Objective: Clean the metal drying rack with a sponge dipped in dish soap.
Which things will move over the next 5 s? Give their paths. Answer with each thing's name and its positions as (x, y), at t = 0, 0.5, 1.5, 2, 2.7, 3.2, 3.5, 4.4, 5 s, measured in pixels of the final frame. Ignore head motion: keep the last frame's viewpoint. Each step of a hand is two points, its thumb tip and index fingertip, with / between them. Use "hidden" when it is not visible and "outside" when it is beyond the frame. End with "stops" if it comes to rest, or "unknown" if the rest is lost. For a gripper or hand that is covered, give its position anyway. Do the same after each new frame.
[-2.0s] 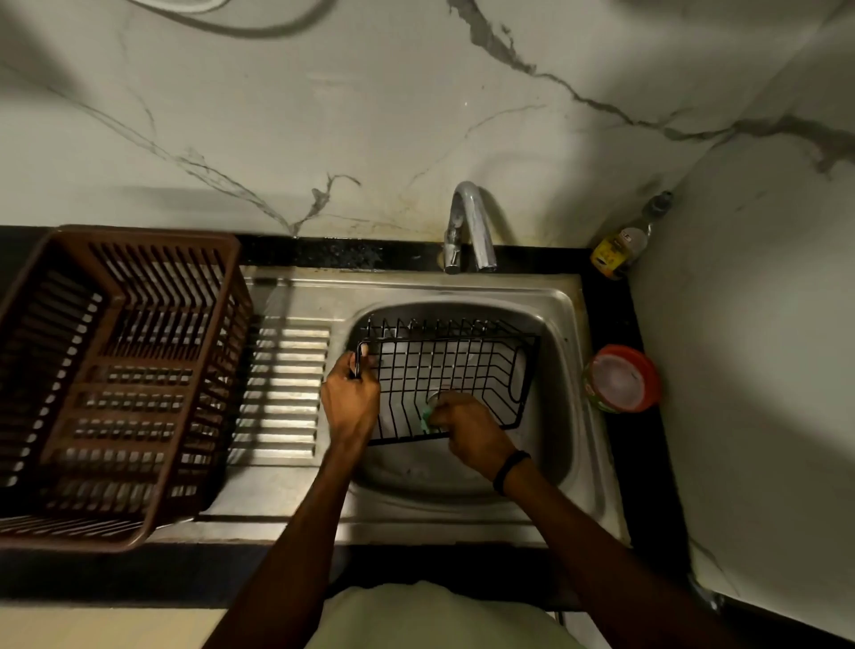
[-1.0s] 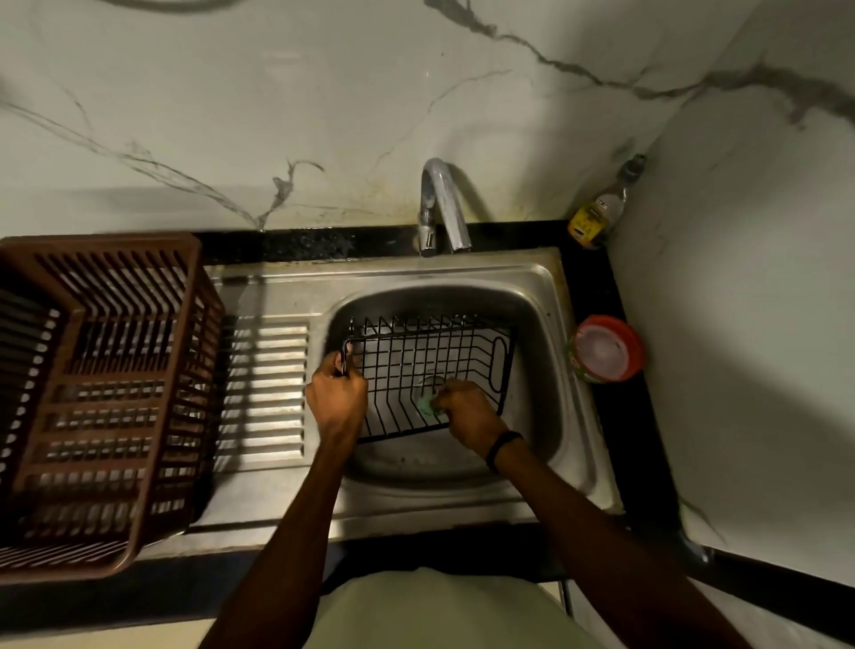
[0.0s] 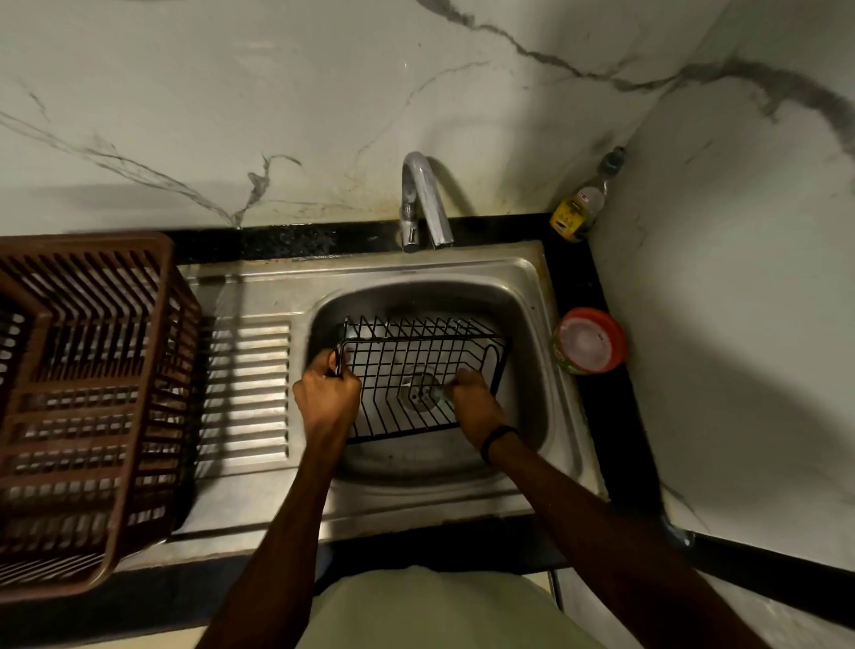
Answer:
black wire drying rack: (417, 375) (414, 380) (419, 384) (417, 378) (390, 352) (399, 363) (416, 363) (411, 366) (417, 361)
green sponge: (440, 395) (441, 400) (419, 407) (456, 382) (440, 381) (418, 390) (425, 397) (442, 418) (440, 412)
left hand: (341, 348)/(349, 365) (338, 359)/(347, 371) (347, 367)/(356, 375) (362, 338)/(354, 359) (398, 385)/(399, 386) (386, 402)/(379, 377) (382, 392)/(383, 366) (379, 379)/(370, 365) (383, 378)/(370, 357)
right hand: (465, 398)/(459, 393) (454, 398)/(450, 399) (435, 414)/(433, 416) (465, 390)/(460, 384) (445, 388)/(444, 371) (430, 401)/(422, 395) (422, 434)/(414, 437) (447, 420)/(442, 416) (418, 428)/(415, 427)

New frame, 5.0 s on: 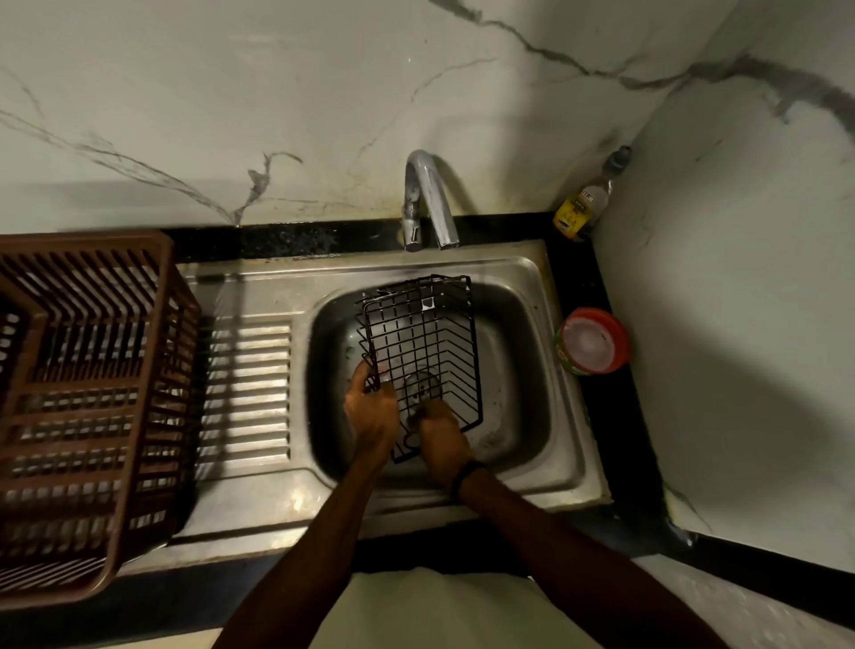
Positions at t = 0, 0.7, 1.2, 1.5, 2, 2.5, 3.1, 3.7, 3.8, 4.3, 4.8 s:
black wire drying rack: (419, 361) (407, 361) (402, 344) (400, 342) (408, 343) (395, 352) (402, 363) (410, 357) (412, 354) (421, 347) (446, 350)
green sponge: (443, 413) (441, 407) (406, 430) (408, 424) (418, 425) (446, 396) (428, 402) (445, 396) (444, 396) (443, 404) (436, 357)
left hand: (385, 379)/(372, 358) (376, 378)/(365, 367) (373, 367)/(353, 354) (371, 363)/(350, 350) (380, 373)/(358, 355) (374, 369)/(348, 355) (382, 370)/(347, 348) (397, 348)/(331, 285) (371, 346)/(307, 298) (365, 348)/(324, 324) (386, 336)/(355, 310)
right hand: (420, 429)/(418, 428) (447, 419)/(441, 412) (419, 437)/(408, 425) (425, 428)/(416, 424) (427, 428)/(417, 422) (457, 400)/(447, 386) (438, 411)/(431, 400) (440, 375)/(439, 385) (441, 379)/(441, 386) (441, 387)/(439, 393) (444, 364)/(434, 343)

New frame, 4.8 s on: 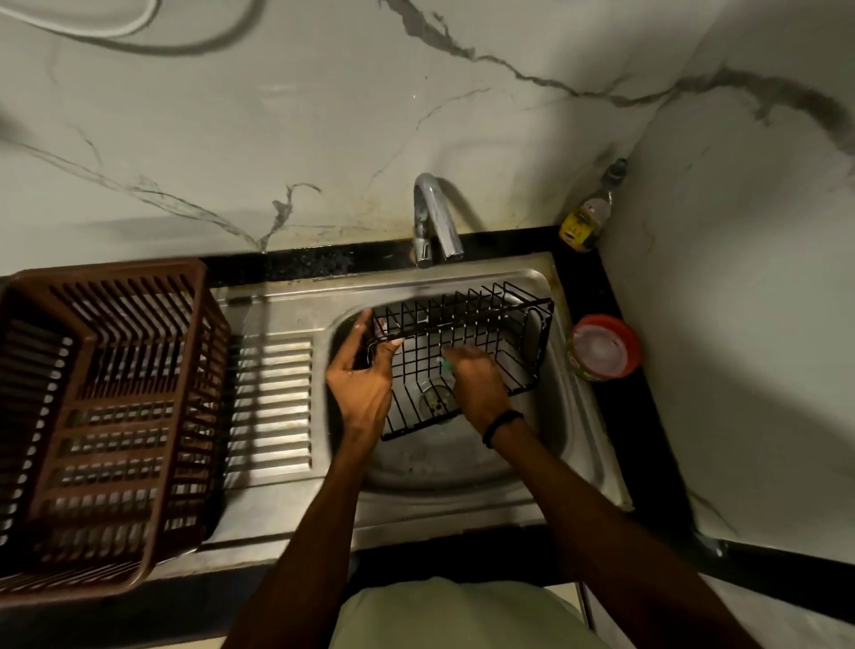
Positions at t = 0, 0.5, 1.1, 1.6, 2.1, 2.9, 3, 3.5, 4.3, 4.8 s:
black wire drying rack: (456, 355) (449, 362) (436, 359) (431, 374) (444, 386) (437, 377) (436, 379) (438, 375) (442, 384) (436, 375)
green sponge: (449, 365) (418, 397) (456, 420) (501, 340) (440, 342) (494, 365) (492, 381) (493, 347) (501, 359) hidden
left hand: (398, 342)/(369, 320) (388, 344)/(360, 329) (382, 341)/(357, 322) (390, 356)/(360, 334) (408, 351)/(388, 335) (399, 349)/(374, 334) (398, 349)/(375, 334) (436, 399)/(385, 351) (402, 381)/(417, 389) (399, 383)/(409, 395)
right hand: (456, 371)/(446, 351) (428, 406)/(415, 398) (469, 412)/(458, 403) (509, 334)/(508, 332) (464, 337)/(467, 330) (506, 377)/(500, 369) (506, 397)/(498, 388) (497, 345)/(493, 340) (497, 367)/(498, 360) (595, 340)/(587, 338)

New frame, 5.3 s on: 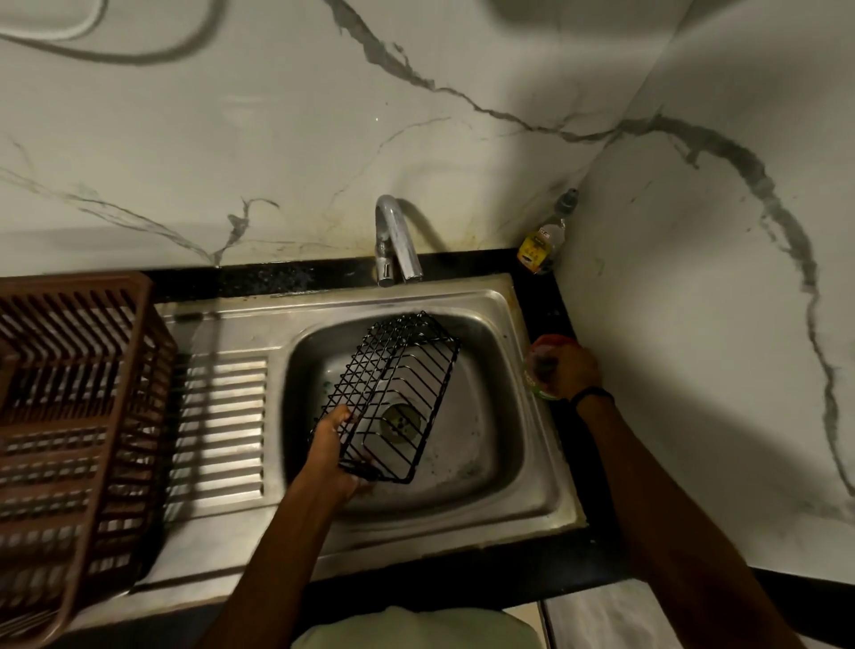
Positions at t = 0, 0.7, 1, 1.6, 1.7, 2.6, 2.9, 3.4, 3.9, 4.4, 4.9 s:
black wire drying rack: (391, 397) (389, 394) (394, 405) (390, 396) (391, 392) (358, 392) (360, 397) (369, 399) (386, 397) (403, 413) (391, 408)
green sponge: hidden (402, 387) (407, 403) (402, 418) (398, 420) (383, 424) (387, 404) (365, 409) (401, 399) (406, 428) (380, 407)
left hand: (355, 407)/(374, 421) (369, 404)/(380, 430) (370, 417)/(342, 444) (360, 410)/(384, 433) (359, 408)/(380, 431) (328, 435)/(361, 435) (330, 437)/(362, 438) (336, 435)/(362, 441) (335, 409)/(314, 423) (416, 472)/(379, 400) (409, 465)/(383, 407)
right hand: (543, 359)/(539, 352) (405, 410)/(393, 392) (412, 440)/(408, 413) (406, 434)/(394, 419) (406, 440)/(393, 425) (384, 435)/(368, 418) (403, 402)/(400, 391) (384, 411)/(371, 396) (414, 409)/(404, 396) (427, 429)/(412, 414) (396, 417)/(383, 402)

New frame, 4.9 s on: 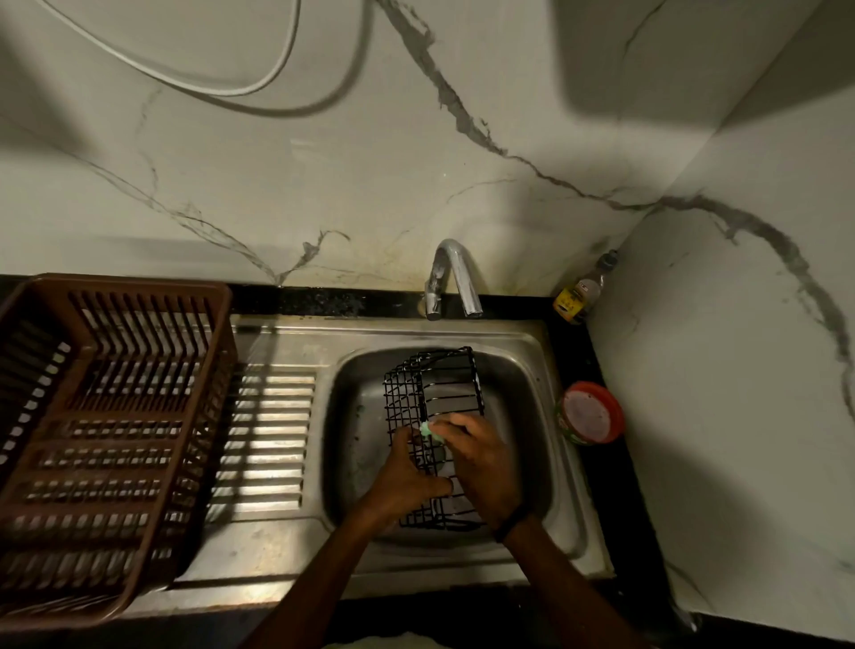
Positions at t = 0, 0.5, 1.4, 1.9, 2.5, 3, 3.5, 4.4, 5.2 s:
black wire drying rack: (436, 434) (437, 435) (421, 424) (430, 434) (428, 435) (429, 439) (428, 439) (412, 427) (419, 458)
green sponge: (430, 430) (457, 432) (468, 431) (431, 395) (431, 393) (467, 379) (471, 371) hidden (471, 422)
left hand: (450, 490)/(427, 431) (447, 493)/(422, 433) (440, 481)/(408, 421) (448, 489)/(416, 425) (446, 492)/(417, 432) (449, 498)/(413, 430) (442, 507)/(415, 432) (427, 486)/(416, 415) (413, 502)/(434, 434)
right hand: (445, 441)/(433, 425) (464, 442)/(448, 425) (476, 449)/(472, 435) (457, 395)/(450, 386) (454, 392)/(445, 382) (471, 381)/(475, 366) (478, 373)/(477, 360) (429, 450)/(418, 440) (470, 415)/(461, 417)

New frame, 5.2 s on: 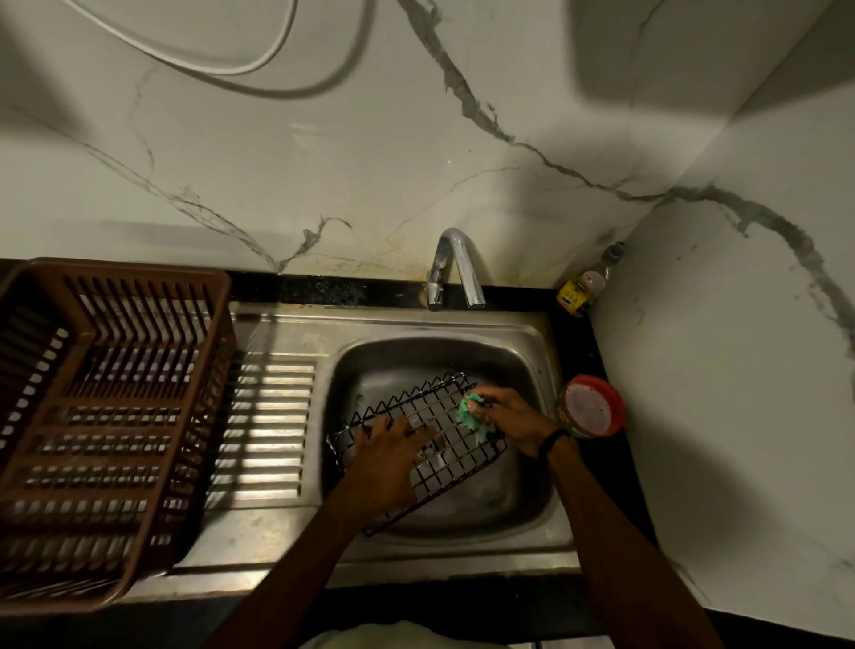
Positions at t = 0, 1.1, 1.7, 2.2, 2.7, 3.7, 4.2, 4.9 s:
black wire drying rack: (418, 448) (452, 420) (440, 423) (441, 423) (437, 422) (433, 439) (439, 443) (440, 417)
green sponge: (472, 413) (532, 426) (512, 409) (414, 414) (425, 417) (444, 406) (468, 403) (447, 388)
left hand: (412, 492)/(434, 425) (383, 383)/(402, 413) (394, 437)/(382, 435) (423, 433)/(388, 424) (421, 445)/(375, 421) (430, 488)/(386, 419) (437, 505)/(403, 434) (401, 385)/(413, 405)
right hand: (471, 406)/(461, 408) (536, 423)/(529, 403) (521, 401)/(516, 398) (417, 416)/(417, 420) (437, 412)/(434, 408) (451, 407)/(449, 403) (463, 396)/(465, 400) (450, 387)/(450, 389)

